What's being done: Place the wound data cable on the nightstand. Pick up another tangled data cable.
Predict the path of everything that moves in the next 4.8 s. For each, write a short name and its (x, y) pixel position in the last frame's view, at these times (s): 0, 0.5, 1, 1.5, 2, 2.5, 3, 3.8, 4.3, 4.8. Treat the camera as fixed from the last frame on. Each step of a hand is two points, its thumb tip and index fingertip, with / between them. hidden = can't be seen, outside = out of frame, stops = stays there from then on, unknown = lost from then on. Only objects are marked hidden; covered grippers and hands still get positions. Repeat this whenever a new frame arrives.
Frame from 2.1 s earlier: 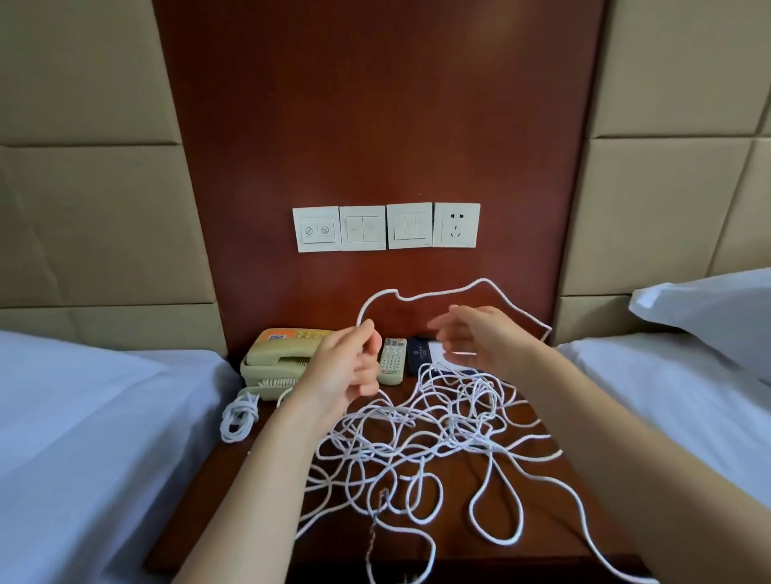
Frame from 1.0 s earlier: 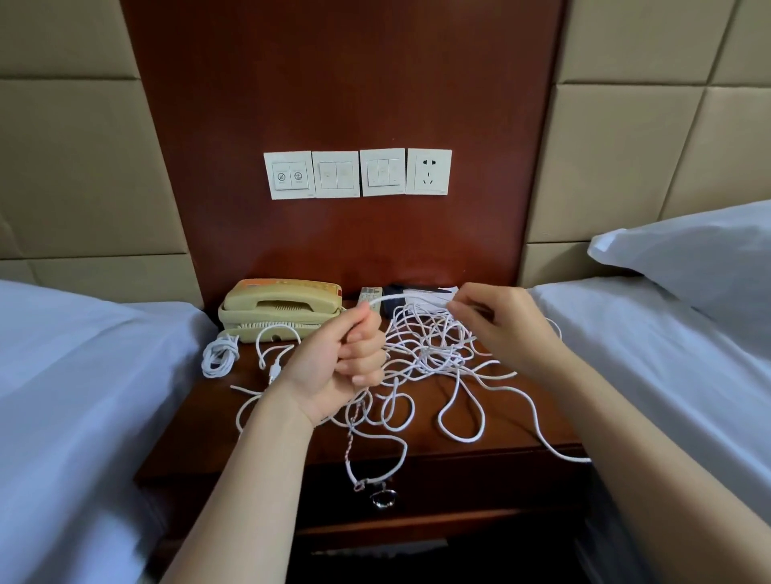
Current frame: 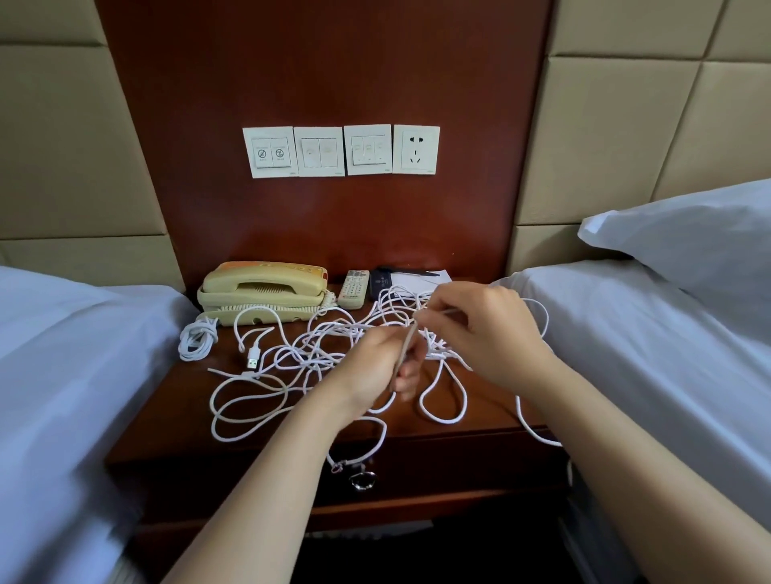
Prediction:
white data cable: (408, 341) (397, 326) (324, 313) (359, 343) (398, 338) (341, 328) (358, 348) (392, 345) (365, 340) (332, 343)
left hand: (416, 326)/(418, 360) (398, 298)/(403, 336) (315, 286)/(332, 307) (357, 319)/(369, 342) (403, 306)/(409, 350) (334, 291)/(352, 317) (347, 298)/(370, 341) (383, 298)/(407, 350) (347, 298)/(376, 329) (310, 295)/(343, 326)
right hand: (414, 308)/(433, 323) (414, 311)/(429, 345) (359, 377)/(383, 393) (372, 344)/(394, 366) (411, 309)/(428, 344) (360, 374)/(373, 388) (366, 361)/(391, 383) (408, 329)/(421, 360) (389, 368)/(398, 372) (360, 378)/(389, 393)

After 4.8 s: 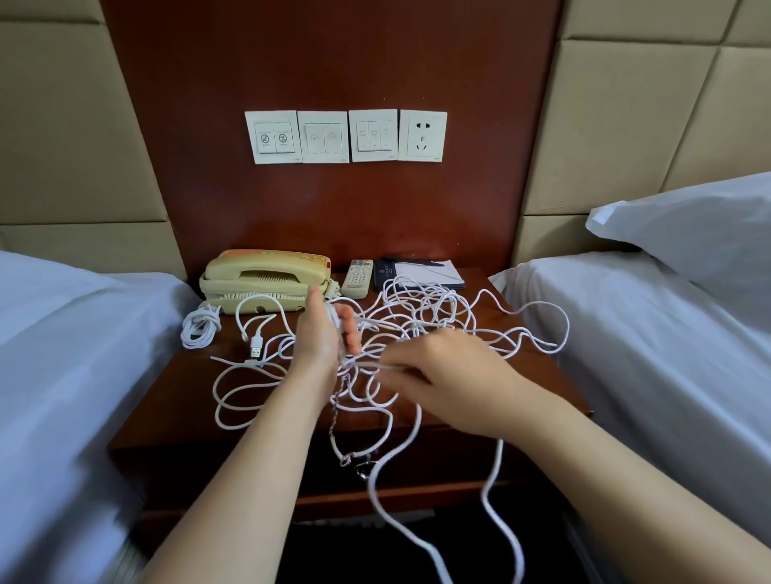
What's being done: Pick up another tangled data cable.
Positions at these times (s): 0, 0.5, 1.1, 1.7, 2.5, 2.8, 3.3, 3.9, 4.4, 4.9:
white data cable: (339, 331) (413, 350) (374, 327) (363, 334) (426, 347) (412, 331) (376, 318) (366, 339) (376, 347) (424, 365)
left hand: (315, 283)/(349, 314) (424, 301)/(429, 356) (369, 292)/(387, 318) (341, 293)/(370, 316) (430, 309)/(434, 356) (412, 299)/(411, 340) (380, 290)/(384, 319) (341, 297)/(371, 313) (355, 297)/(393, 329) (425, 303)/(444, 364)
right hand: (368, 366)/(398, 382) (423, 303)/(452, 324) (402, 353)/(422, 378) (399, 386)/(407, 416) (429, 319)/(461, 339) (423, 306)/(478, 326) (431, 330)/(483, 344) (401, 372)/(421, 400) (410, 360)/(425, 386) (428, 318)/(466, 340)

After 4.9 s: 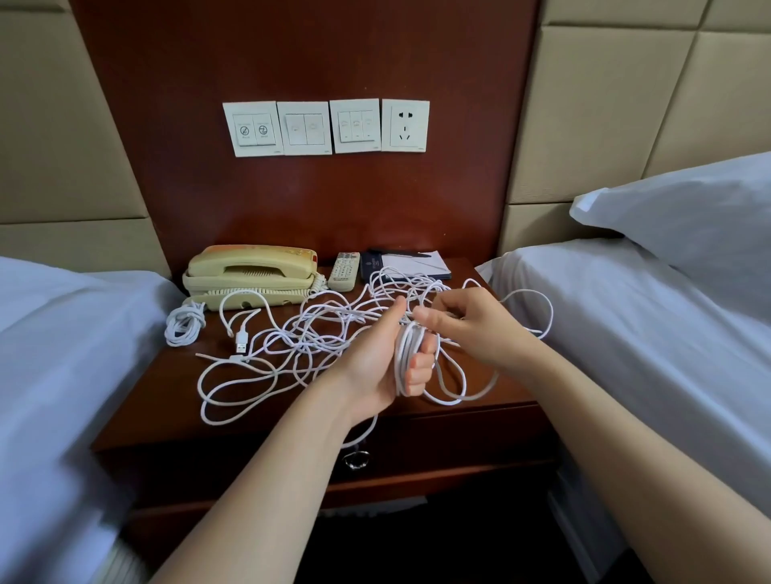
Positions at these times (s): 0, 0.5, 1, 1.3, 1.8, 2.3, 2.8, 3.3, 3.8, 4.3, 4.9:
white data cable: (407, 354) (354, 314) (347, 323) (345, 332) (397, 356) (399, 373) (412, 335) (399, 329) (354, 300) (377, 301) (443, 347)
left hand: (407, 292)/(426, 352) (349, 274)/(357, 315) (329, 283)/(354, 308) (318, 286)/(350, 306) (393, 288)/(416, 351) (398, 287)/(407, 361) (367, 276)/(405, 315) (380, 273)/(383, 326) (314, 256)/(344, 293) (340, 261)/(353, 314) (427, 292)/(415, 339)
right hand: (411, 308)/(449, 328) (448, 292)/(486, 311) (392, 360)/(429, 382) (379, 388)/(400, 402) (388, 331)/(429, 335) (388, 332)/(416, 343) (407, 286)/(452, 329) (418, 279)/(453, 321) (381, 339)/(393, 368) (375, 348)/(396, 360) (421, 319)/(467, 329)

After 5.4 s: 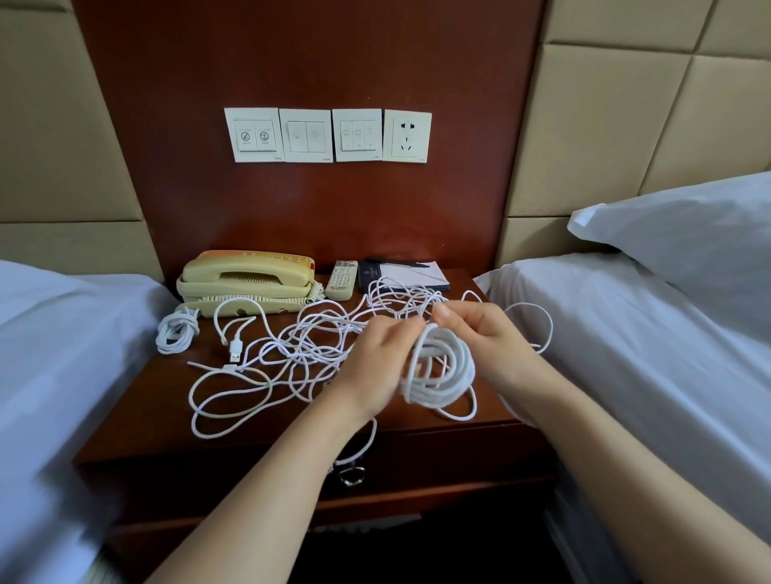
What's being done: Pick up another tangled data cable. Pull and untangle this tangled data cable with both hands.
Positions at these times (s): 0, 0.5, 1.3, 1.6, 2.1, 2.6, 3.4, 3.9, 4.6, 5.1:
white data cable: (437, 366) (376, 321) (428, 383) (431, 380) (399, 336) (416, 359) (415, 390) (419, 372) (423, 334) (399, 334)
left hand: (428, 304)/(435, 355) (336, 283)/(352, 328) (431, 329)/(411, 370) (434, 337)/(442, 378) (410, 321)/(400, 344) (428, 355)/(416, 372) (444, 381)/(422, 398) (438, 364)/(430, 382) (401, 295)/(428, 321) (375, 301)/(405, 329)
right hand: (424, 303)/(437, 349) (386, 376)/(412, 388) (410, 364)/(435, 363) (421, 329)/(436, 332) (390, 361)/(394, 315) (396, 397)/(406, 353) (400, 414)/(418, 372) (402, 402)/(425, 369) (402, 334)/(398, 344) (446, 329)/(427, 331)

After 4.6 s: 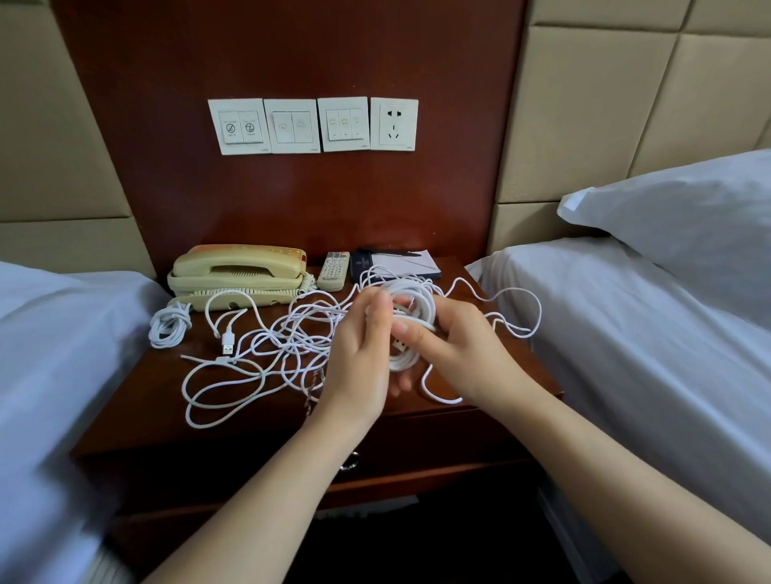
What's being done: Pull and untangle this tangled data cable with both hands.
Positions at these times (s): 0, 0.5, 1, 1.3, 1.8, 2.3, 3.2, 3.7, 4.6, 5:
white data cable: (407, 318) (385, 319) (396, 333) (399, 357) (412, 350) (401, 339) (396, 319) (387, 328) (373, 323) (366, 313)
left hand: (384, 280)/(412, 305) (361, 288)/(392, 315) (378, 301)/(409, 330) (388, 309)/(404, 343) (387, 301)/(412, 339) (378, 297)/(406, 341) (367, 286)/(403, 320) (354, 300)/(396, 329) (344, 304)/(385, 316) (338, 286)/(379, 308)
right hand: (387, 319)/(384, 329) (431, 313)/(412, 316) (423, 317)/(416, 314) (412, 340)/(408, 346) (412, 327)/(422, 340) (409, 331)/(418, 341) (407, 322)/(411, 308) (403, 315)/(402, 320) (398, 326)/(397, 322) (377, 312)/(376, 307)

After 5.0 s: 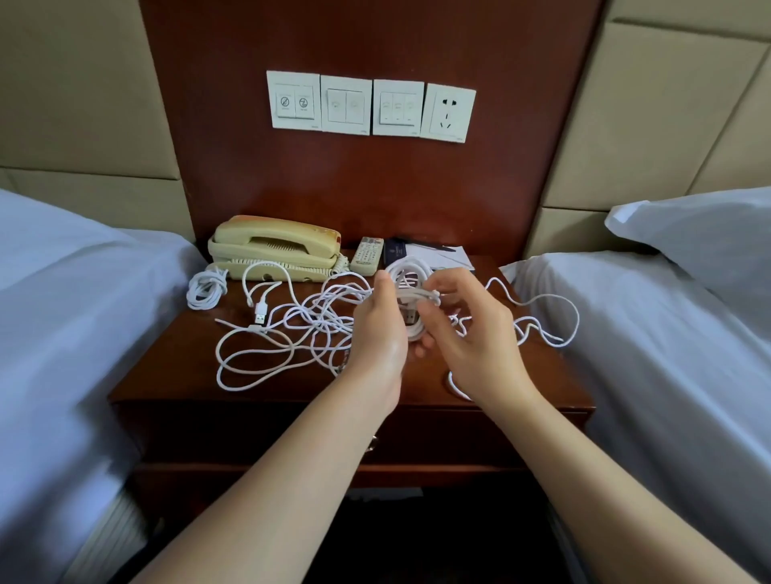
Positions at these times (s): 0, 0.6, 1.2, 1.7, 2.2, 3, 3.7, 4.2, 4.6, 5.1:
white data cable: (411, 297) (422, 312) (423, 302) (360, 303) (207, 263) (247, 291) stops
tangled pile of white cables: (354, 317) (354, 317) (354, 317) (354, 317) (354, 317) (354, 317) (354, 317) (354, 317) (405, 297) (409, 272)
left hand: (382, 268)/(421, 295) (396, 280)/(430, 312) (393, 275)/(434, 302) (329, 279)/(340, 299) (191, 311)/(195, 297) (202, 292)/(194, 266) (237, 309)/(234, 303) (367, 357)/(332, 328) (374, 324)/(354, 320) (385, 289)/(371, 307)
right hand: (421, 299)/(422, 293) (426, 312)/(419, 321) (432, 303)/(441, 274) (374, 303)/(377, 298) (215, 265)/(224, 266) (249, 284)/(267, 282) (317, 294)/(310, 295) (448, 367)/(450, 346) (454, 329)/(472, 303) (438, 307)/(439, 292)

